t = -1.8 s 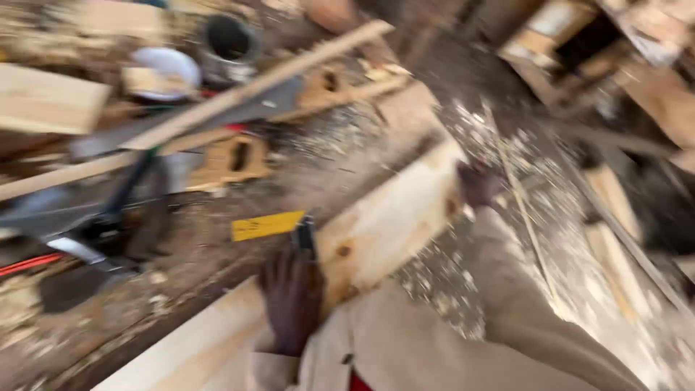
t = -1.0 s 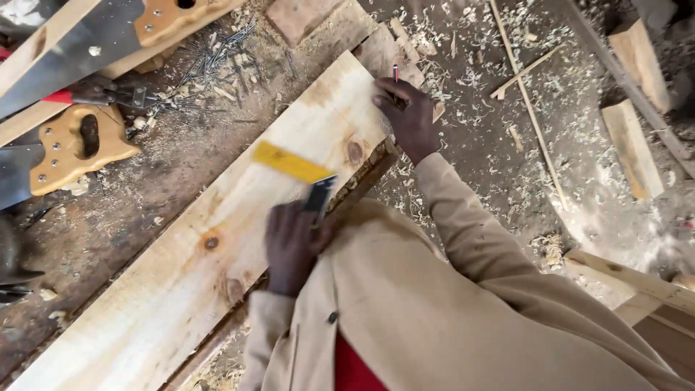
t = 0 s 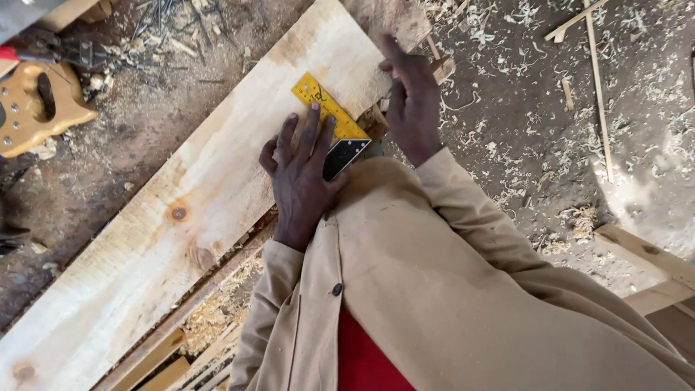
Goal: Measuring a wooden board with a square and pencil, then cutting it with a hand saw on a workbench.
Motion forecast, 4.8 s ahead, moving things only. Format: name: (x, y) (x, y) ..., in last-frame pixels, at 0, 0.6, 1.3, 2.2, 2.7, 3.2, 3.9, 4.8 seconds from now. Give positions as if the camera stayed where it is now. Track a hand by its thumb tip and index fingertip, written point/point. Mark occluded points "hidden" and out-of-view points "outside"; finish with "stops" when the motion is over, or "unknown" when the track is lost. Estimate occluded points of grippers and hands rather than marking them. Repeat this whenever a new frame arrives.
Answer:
try square with yellow blade and black handle: (338, 122) (339, 116) (334, 115) (274, 54) (275, 52) (268, 51) (259, 46) (241, 71)
short red pencil: (374, 48) (367, 74) hidden (385, 78) (327, 55) (288, 35) (331, 41) (318, 26)
left hand: (350, 167)/(329, 118) (347, 164)/(332, 117) (337, 167)/(329, 115) (263, 37)/(238, 34) (261, 42)/(235, 38) (256, 43)/(232, 34) (244, 40)/(215, 42) (242, 77)/(204, 81)
right hand: (402, 72)/(389, 38) (371, 80)/(366, 75) (348, 97)/(345, 111) (378, 79)/(369, 74) (330, 60)/(320, 52) (294, 38)/(281, 27) (334, 42)/(322, 36) (315, 26)/(309, 23)

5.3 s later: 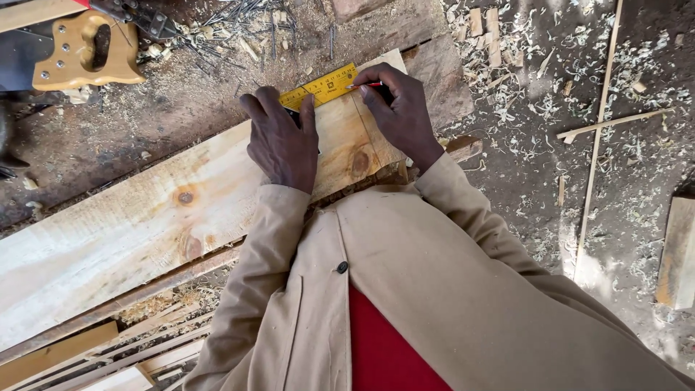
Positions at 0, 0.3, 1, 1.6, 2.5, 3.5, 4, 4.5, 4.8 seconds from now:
short red pencil: (369, 85) (368, 83) (366, 84) (401, 58) (393, 77) (370, 79) (369, 78) (373, 76) (380, 71)
left hand: (309, 91)/(279, 101) (308, 90)/(278, 97) (309, 91)/(281, 97) (341, 177)/(316, 111) (278, 67)/(266, 55) (266, 65)/(260, 49) (266, 61)/(262, 46) stops
right hand: (364, 89)/(356, 84) (365, 86)/(356, 85) (366, 84)/(356, 84) (403, 62)/(391, 53) (390, 82)/(382, 73) (366, 82)/(361, 79) (366, 79)/(359, 78) (367, 78)/(360, 78) (377, 72)/(369, 73)

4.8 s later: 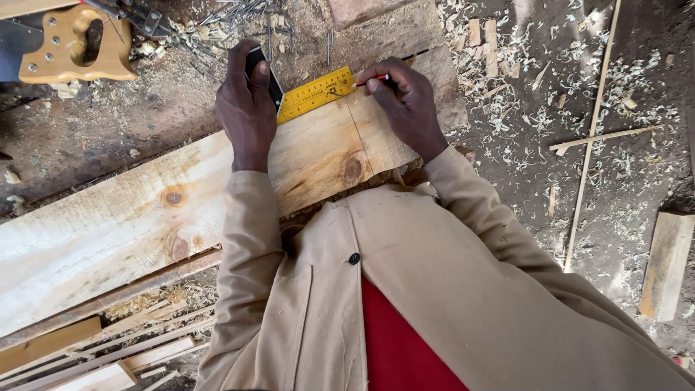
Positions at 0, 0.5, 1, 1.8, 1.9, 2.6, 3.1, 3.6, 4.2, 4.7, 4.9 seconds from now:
try square with yellow blade and black handle: (298, 100) (300, 98) (301, 98) (315, 131) (323, 136) (350, 79) (350, 81) (347, 83) (351, 128) (382, 167) (387, 172)
short red pencil: (372, 79) (378, 77) (379, 80) (362, 99) (360, 101) (410, 121) (392, 77) (410, 109) (430, 143) (425, 164) (424, 161)
left hand: (262, 65)/(259, 49) (263, 65)/(258, 46) (266, 64)/(259, 46) (265, 109)/(278, 105) (272, 95)/(293, 102) (331, 77)/(317, 51) (335, 74)/(319, 58) (332, 77)/(317, 60) (345, 160)/(335, 119) (379, 196)/(384, 161) (392, 202)/(385, 179)
right hand: (370, 80)/(362, 81) (377, 75)/(370, 79) (376, 81)/(368, 84) (357, 120)/(357, 82) (357, 124)/(350, 108) (388, 105)/(394, 122) (393, 79)/(384, 70) (390, 135)/(375, 121) (443, 151)/(431, 139) (434, 165)/(418, 154) (432, 166)/(419, 153)

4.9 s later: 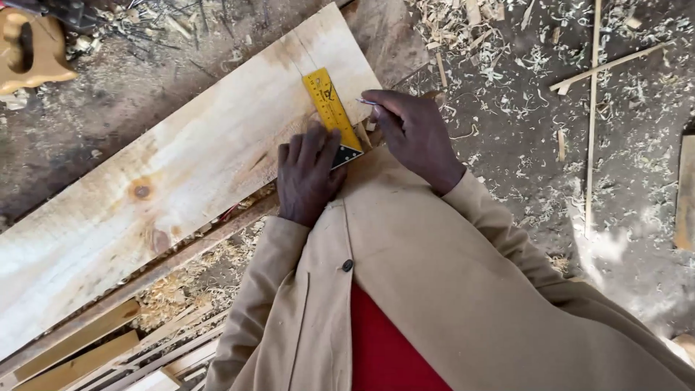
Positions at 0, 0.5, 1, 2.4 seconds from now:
try square with yellow blade and black handle: (338, 124) (335, 124) (332, 124) (146, 118)
short red pencil: (369, 102) (352, 87) hidden hidden
left hand: (351, 155)/(337, 132) (343, 160)/(332, 114) (346, 151)/(330, 114) (166, 328)/(166, 315)
right hand: (379, 106)/(362, 94) (361, 97)/(347, 79) (334, 89)/(322, 70) (157, 195)/(127, 162)

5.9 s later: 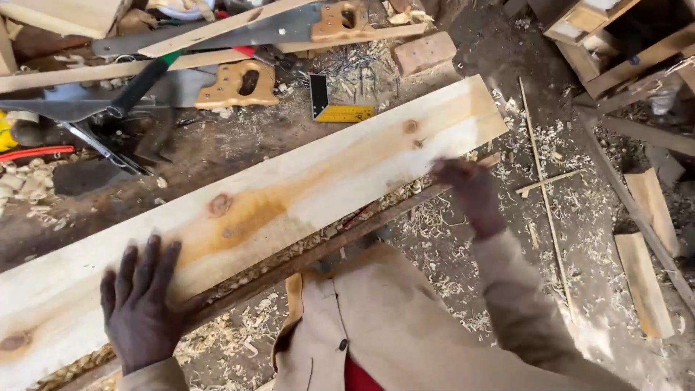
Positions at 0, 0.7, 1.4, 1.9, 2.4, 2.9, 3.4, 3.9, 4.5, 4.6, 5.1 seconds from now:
try square with yellow blade and black handle: (332, 112) (332, 112) (348, 106) (385, 69) (420, 100) (419, 101) (421, 104) (429, 125) (440, 155) stops
short red pencil: hidden hidden hidden hidden hidden (448, 93) (464, 112) (480, 131) (473, 122) (472, 121) (461, 117)
long pale wooden board with knots: (233, 225) (240, 219) (284, 190) stops
left hand: (206, 292)/(170, 245) (294, 168)/(293, 151) (332, 117)/(335, 105) (366, 69)/(372, 64) (423, 83)/(411, 77) (423, 86)/(410, 75) (423, 86)/(410, 77) (444, 134)/(438, 129) (457, 174)/(447, 138) (453, 176)/(440, 137) (450, 169)/(440, 131)
right hand: (432, 170)/(432, 172) (457, 125)/(462, 125) (479, 156)/(475, 154) (484, 150)/(478, 150) (487, 125)/(481, 113) (453, 96)/(444, 87) (456, 123)/(442, 123) (485, 133)/(475, 128) (478, 125)/(466, 117) (477, 124)/(466, 116) (467, 118)/(455, 114)

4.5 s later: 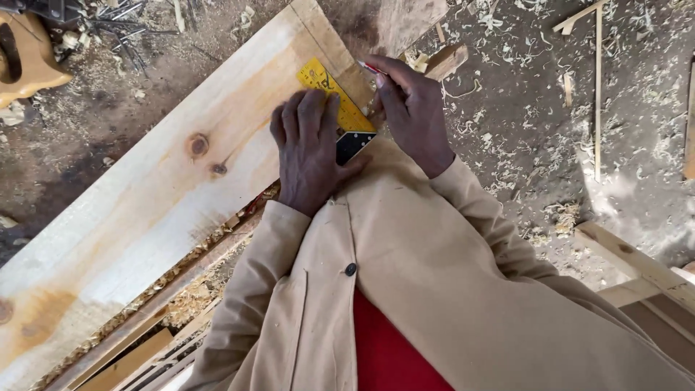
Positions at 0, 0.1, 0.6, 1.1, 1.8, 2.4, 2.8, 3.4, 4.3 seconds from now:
try square with yellow blade and black handle: (346, 112) (346, 111) (344, 103) (337, 102) (341, 106) (341, 101) (309, 86) (279, 83) (291, 58)
short red pencil: (371, 68) (370, 66) (352, 59) hidden hidden hidden (403, 55) (376, 33) (369, 8)
left hand: (368, 147)/(338, 99) (363, 148)/(330, 95) (360, 138)/(330, 83) (358, 142)/(330, 86) (352, 144)/(328, 82) (354, 139)/(330, 84) (312, 131)/(304, 102) (274, 114)/(236, 87) (275, 126)/(263, 81)
right hand: (379, 76)/(361, 58) (377, 75)/(360, 57) (358, 65)/(345, 51) (351, 96)/(331, 77) (370, 123)/(363, 114) (368, 131)/(361, 134) (412, 66)/(396, 45) (388, 38)/(370, 27) (383, 7)/outside

